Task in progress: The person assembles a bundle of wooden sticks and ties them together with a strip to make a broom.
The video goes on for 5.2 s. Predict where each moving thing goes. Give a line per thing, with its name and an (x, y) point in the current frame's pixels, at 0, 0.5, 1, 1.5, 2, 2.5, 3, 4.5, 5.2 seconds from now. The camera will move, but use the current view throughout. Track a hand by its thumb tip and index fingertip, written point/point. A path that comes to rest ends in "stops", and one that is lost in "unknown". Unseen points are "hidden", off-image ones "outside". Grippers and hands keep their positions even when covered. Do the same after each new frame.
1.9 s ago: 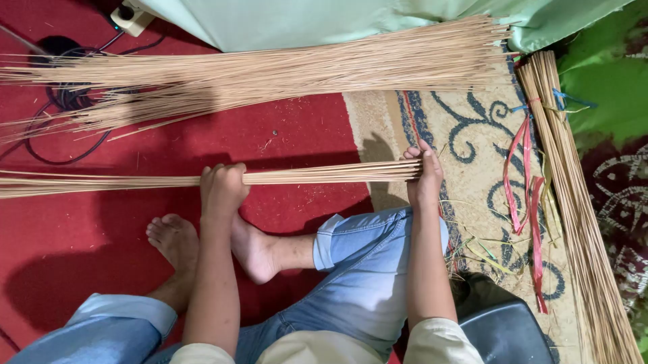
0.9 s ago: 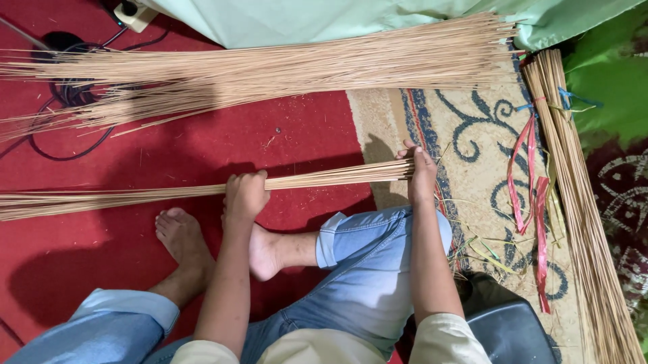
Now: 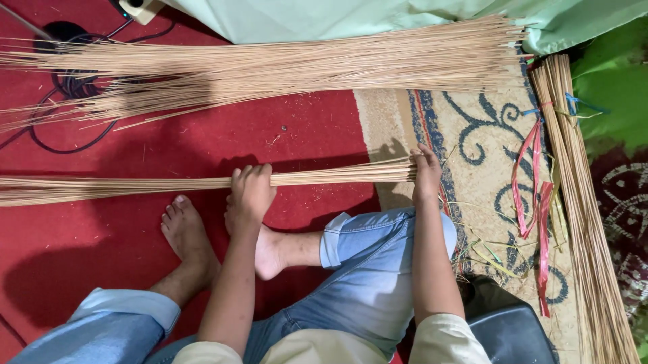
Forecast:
thin bundle of wooden sticks: (213, 183) (226, 190) (228, 181) (214, 167) (217, 178) (224, 195) (216, 174) (225, 169) (219, 171)
left hand: (272, 179)/(268, 177) (289, 188)/(284, 184) (275, 181)/(271, 180) (265, 163)/(261, 167) (280, 171)/(273, 176) (270, 193)/(269, 191) (264, 172)/(264, 171) (255, 166)/(253, 168) (266, 167)/(249, 169)
right hand: (416, 153)/(420, 144) (447, 148)/(441, 143) (470, 153)/(445, 145) (432, 147)/(418, 141) (430, 153)/(428, 143) (455, 150)/(437, 141) (436, 151)/(407, 150) (457, 150)/(440, 151) (417, 146)/(406, 135)

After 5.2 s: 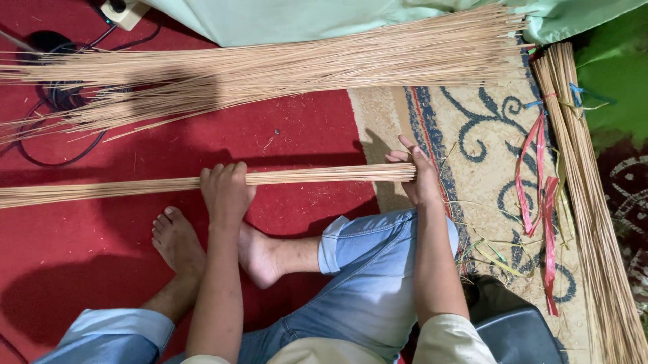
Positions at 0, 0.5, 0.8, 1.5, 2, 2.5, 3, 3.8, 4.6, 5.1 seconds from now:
thin bundle of wooden sticks: (210, 182) (211, 189) (208, 190) (191, 204) (196, 207) (196, 194) (197, 201) (201, 190) (199, 202) (206, 195)
left hand: (259, 175)/(241, 179) (244, 188)/(239, 189) (241, 183)/(238, 186) (249, 187)/(245, 192) (263, 197)/(249, 191) (242, 186)/(239, 190) (281, 189)/(274, 190) (272, 186)/(266, 189) (279, 199)/(272, 193) (280, 193)/(273, 192)
right hand: (414, 148)/(402, 137) (423, 143)/(389, 138) (443, 145)/(417, 135) (364, 188)/(364, 170) (372, 170)/(378, 167) (375, 170)/(378, 165) (372, 165)/(378, 163) (410, 142)/(369, 140) (358, 176)/(366, 182) (411, 144)/(373, 131)

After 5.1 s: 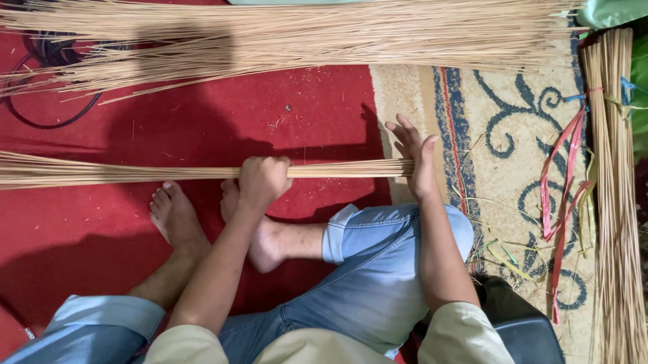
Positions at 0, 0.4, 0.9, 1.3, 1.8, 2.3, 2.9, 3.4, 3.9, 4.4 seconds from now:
left hand: (288, 174)/(281, 172) (292, 168)/(286, 167) (295, 165)/(287, 165) (302, 178)/(290, 176) (385, 151)/(380, 144) (368, 133)/(367, 137) (332, 150)/(328, 146) (366, 141)/(364, 147) (354, 144)/(357, 142) (358, 143)/(358, 149)
right hand: (442, 136)/(398, 116) (424, 130)/(395, 122) (448, 155)/(442, 133) (421, 142)/(424, 126) (420, 141)/(426, 122) (417, 140)/(422, 122) stops

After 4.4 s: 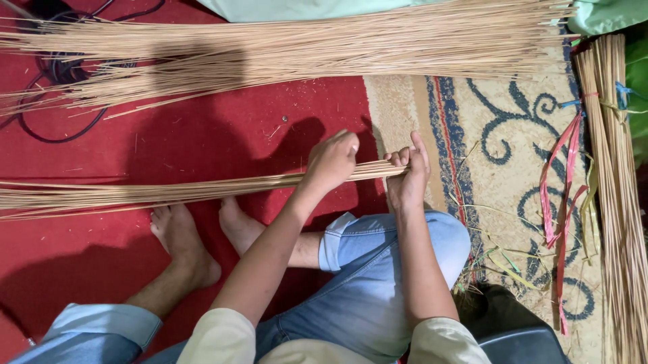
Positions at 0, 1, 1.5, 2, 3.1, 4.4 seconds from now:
thin bundle of wooden sticks: (208, 189) (212, 196) (212, 184) (218, 193) (219, 203) (210, 199)
left hand: (352, 153)/(352, 159) (283, 190)/(276, 189) (264, 182)/(263, 182) (275, 180)/(268, 182) (273, 203)/(268, 203) (271, 196)/(266, 193)
right hand: (411, 149)/(414, 134) (460, 153)/(458, 148) (505, 168)/(467, 136) (467, 155)/(454, 141) (445, 163)/(436, 137) (423, 156)/(418, 146)

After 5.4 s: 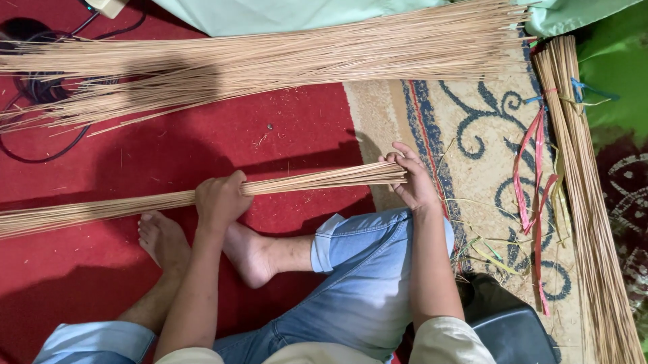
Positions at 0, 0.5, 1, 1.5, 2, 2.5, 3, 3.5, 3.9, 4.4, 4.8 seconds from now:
thin bundle of wooden sticks: (207, 195) (208, 196) (209, 196) (231, 204) (224, 194) (219, 198) (220, 194) (210, 195) (219, 192) stops
left hand: (246, 192)/(239, 186) (249, 196)/(246, 186) (252, 193)/(247, 187) (291, 196)/(288, 189) (258, 193)/(251, 189) (253, 199)/(251, 197) (284, 196)/(275, 173) (343, 181)/(342, 170) (362, 175)/(354, 173) (358, 173)/(353, 172) (365, 172)/(359, 169)
right hand: (399, 157)/(395, 144) (419, 164)/(401, 158) (414, 154)/(404, 149) (464, 155)/(445, 142) (454, 149)/(448, 136) (442, 147)/(432, 171) (431, 142)/(421, 157) (429, 142)/(418, 155) (429, 141)/(416, 154) stops

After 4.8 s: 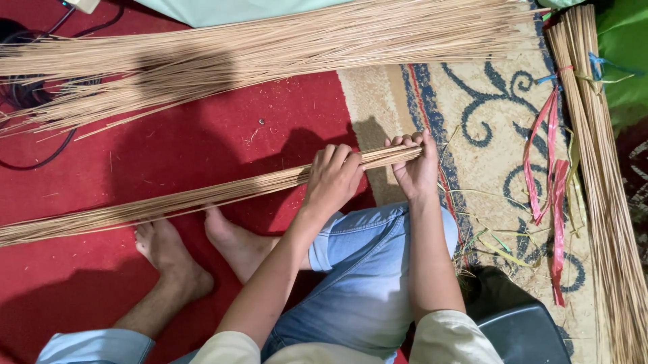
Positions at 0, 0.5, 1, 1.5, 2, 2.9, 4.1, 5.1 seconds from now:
thin bundle of wooden sticks: (215, 194) (215, 190) (214, 193) (211, 199) (209, 197) (198, 193) (199, 181) (210, 175)
left hand: (363, 167)/(355, 165) (377, 160)/(372, 160) (382, 159)/(375, 158) (387, 167)/(382, 148) (241, 193)/(234, 193) (224, 182)/(213, 192) (264, 176)/(246, 172) (268, 174)/(251, 152)
right hand: (427, 131)/(418, 141) (427, 130)/(415, 138) (427, 130)/(413, 139) (439, 132)/(421, 146) (446, 135)/(436, 155) (364, 162)/(369, 144) (364, 165)/(372, 147) (366, 165)/(373, 137)

